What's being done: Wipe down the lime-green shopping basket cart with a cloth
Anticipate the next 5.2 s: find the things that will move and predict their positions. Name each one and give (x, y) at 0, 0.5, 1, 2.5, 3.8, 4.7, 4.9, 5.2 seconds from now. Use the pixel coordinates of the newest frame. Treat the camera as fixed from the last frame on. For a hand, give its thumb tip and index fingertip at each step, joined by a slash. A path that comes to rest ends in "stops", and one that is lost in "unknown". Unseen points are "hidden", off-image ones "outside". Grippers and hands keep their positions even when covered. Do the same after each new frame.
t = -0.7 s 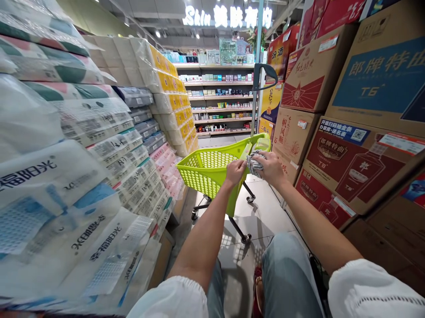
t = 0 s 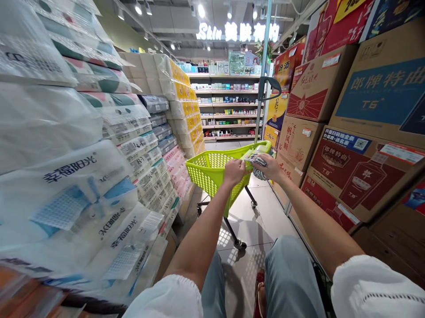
lime-green shopping cart: (220, 172) (218, 172) (215, 174) (232, 177) (225, 178) (230, 179) stops
grey-and-white striped cloth: (259, 164) (256, 157) (249, 161) (231, 161) (233, 161) (233, 162) (252, 161) (234, 162)
left hand: (244, 161)/(245, 167) (238, 163)/(239, 174) (236, 164)/(235, 174) (226, 164)/(225, 169) (218, 161)/(216, 167) (227, 159)/(227, 163) stops
right hand: (252, 164)/(253, 159) (251, 159)/(251, 156) (244, 161)/(244, 158) (230, 164)/(229, 159) (230, 162)/(232, 159) (231, 165)/(233, 160) (248, 162)/(251, 158) (233, 164)/(236, 160)

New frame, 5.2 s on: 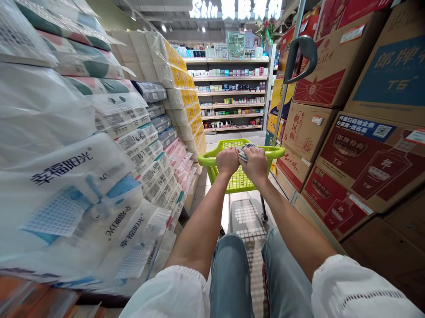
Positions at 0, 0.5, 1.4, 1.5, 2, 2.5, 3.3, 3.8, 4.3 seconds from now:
lime-green shopping cart: (240, 170) (240, 168) (234, 169) (234, 170) (230, 170) (227, 169) (232, 172) (235, 169) (237, 169)
grey-and-white striped cloth: (244, 154) (267, 151) (260, 152) (252, 155) (256, 154) (263, 155) (249, 162) (241, 164) (245, 162)
left hand: (237, 150)/(236, 154) (231, 149)/(231, 153) (248, 152)/(245, 158) (247, 154)/(244, 158) (246, 152)/(243, 159) (244, 152)/(240, 161) (241, 153)/(239, 163) (236, 154)/(233, 164) (231, 154)/(229, 164)
right hand: (244, 156)/(246, 151) (263, 153)/(264, 149) (257, 155)/(257, 150) (250, 158)/(251, 153) (252, 156)/(253, 151) (260, 150)/(261, 153) (247, 156)/(246, 156) (243, 159)/(242, 155) (244, 162)/(243, 157)

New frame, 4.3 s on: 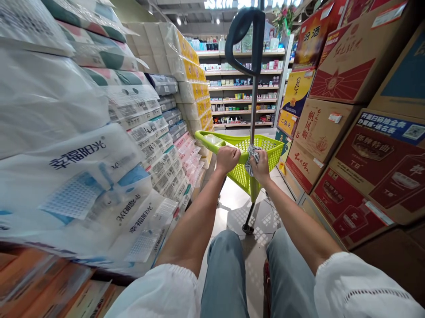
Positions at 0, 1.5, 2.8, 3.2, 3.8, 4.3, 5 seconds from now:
lime-green shopping cart: (244, 165) (263, 169) (265, 173) (266, 172) (268, 168) (265, 170) (266, 172)
grey-and-white striped cloth: (252, 158) (248, 153) (233, 93) (237, 100) (241, 143) (239, 155) (239, 157)
left hand: (238, 149)/(236, 160) (235, 154)/(232, 159) (233, 120)/(234, 127) (233, 123)/(234, 130) (235, 133)/(237, 139) (235, 135)/(237, 142) (233, 154)/(233, 157)
right hand: (251, 158)/(251, 153) (244, 161)/(243, 152) (234, 100)/(233, 87) (236, 113)/(234, 102) (238, 145)/(237, 136) (239, 157)/(238, 149) (238, 161)/(238, 153)

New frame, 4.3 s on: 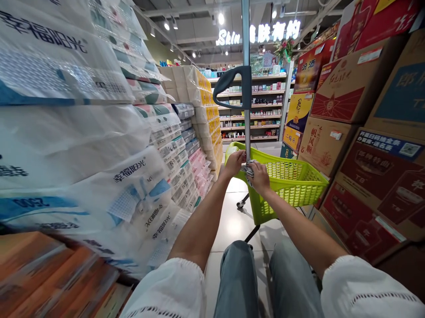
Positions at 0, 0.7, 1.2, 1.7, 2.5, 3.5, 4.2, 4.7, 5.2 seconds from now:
lime-green shopping cart: (272, 183) (273, 185) (274, 183) (272, 183) (262, 177) stops
grey-and-white striped cloth: (248, 170) (248, 171) (264, 173) (254, 175) (241, 174) (240, 179) (243, 185) (242, 182) (248, 197)
left hand: (246, 153)/(247, 159) (243, 169)/(244, 171) (244, 167)/(242, 172) (241, 167)/(240, 171) (234, 178)/(237, 178) (235, 179)/(238, 179) (236, 179)/(239, 179) (240, 189)/(241, 190) (239, 187)/(240, 190)
right hand: (249, 171)/(248, 164) (247, 175)/(248, 167) (260, 175)/(262, 170) (251, 176)/(252, 171) (239, 180)/(238, 170) (239, 183)/(236, 177) (242, 189)/(238, 184) (241, 185)/(238, 178) (246, 201)/(243, 199)

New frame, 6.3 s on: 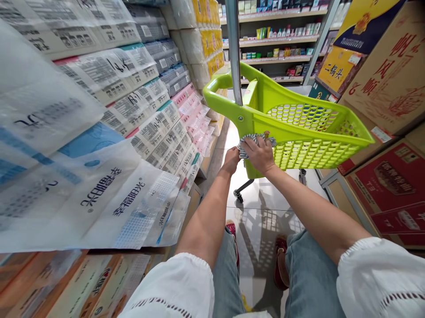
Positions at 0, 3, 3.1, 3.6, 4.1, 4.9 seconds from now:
lime-green shopping cart: (282, 130) (285, 129) (287, 128) (292, 127) (294, 126) (291, 127)
grey-and-white striped cloth: (251, 145) (252, 148) (253, 142) (268, 120) (273, 119) (272, 124)
left hand: (245, 146)/(244, 148) (236, 126)/(242, 133) (236, 126)/(241, 135) (266, 108)/(263, 112) (270, 112)/(266, 116) (266, 115)/(262, 119)
right hand: (247, 150)/(241, 143) (248, 151)/(244, 145) (249, 148)/(248, 139) (265, 123)/(268, 110) (272, 119)/(276, 110) (266, 130)/(270, 116)

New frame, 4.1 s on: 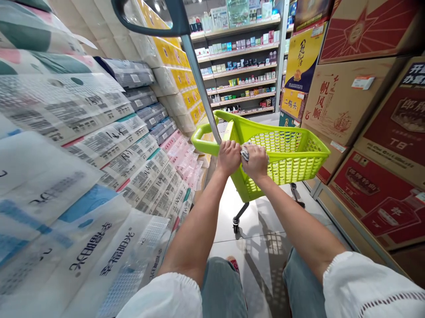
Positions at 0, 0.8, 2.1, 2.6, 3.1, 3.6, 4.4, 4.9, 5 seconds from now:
lime-green shopping cart: (263, 156) (260, 158) (256, 159) (253, 160) (250, 161) (246, 160) (244, 160) (243, 157) (242, 157)
grey-and-white striped cloth: (246, 154) (245, 158) (244, 166) (244, 165) (247, 171) (247, 170) (247, 174) (243, 174) (243, 178)
left hand: (241, 150)/(240, 152) (238, 153)/(237, 155) (239, 152)/(234, 155) (235, 152)/(230, 155) (232, 151)/(228, 155) (238, 154)/(234, 157) (235, 188)/(235, 187) (234, 184)/(236, 185) (234, 184)/(236, 185)
right hand: (245, 154)/(247, 146) (242, 163)/(243, 152) (240, 172)/(235, 167) (239, 170)/(234, 165) (245, 175)/(240, 169) (244, 175)/(241, 169) (244, 182)/(240, 174) (241, 180)/(236, 173) (243, 185)/(237, 180)

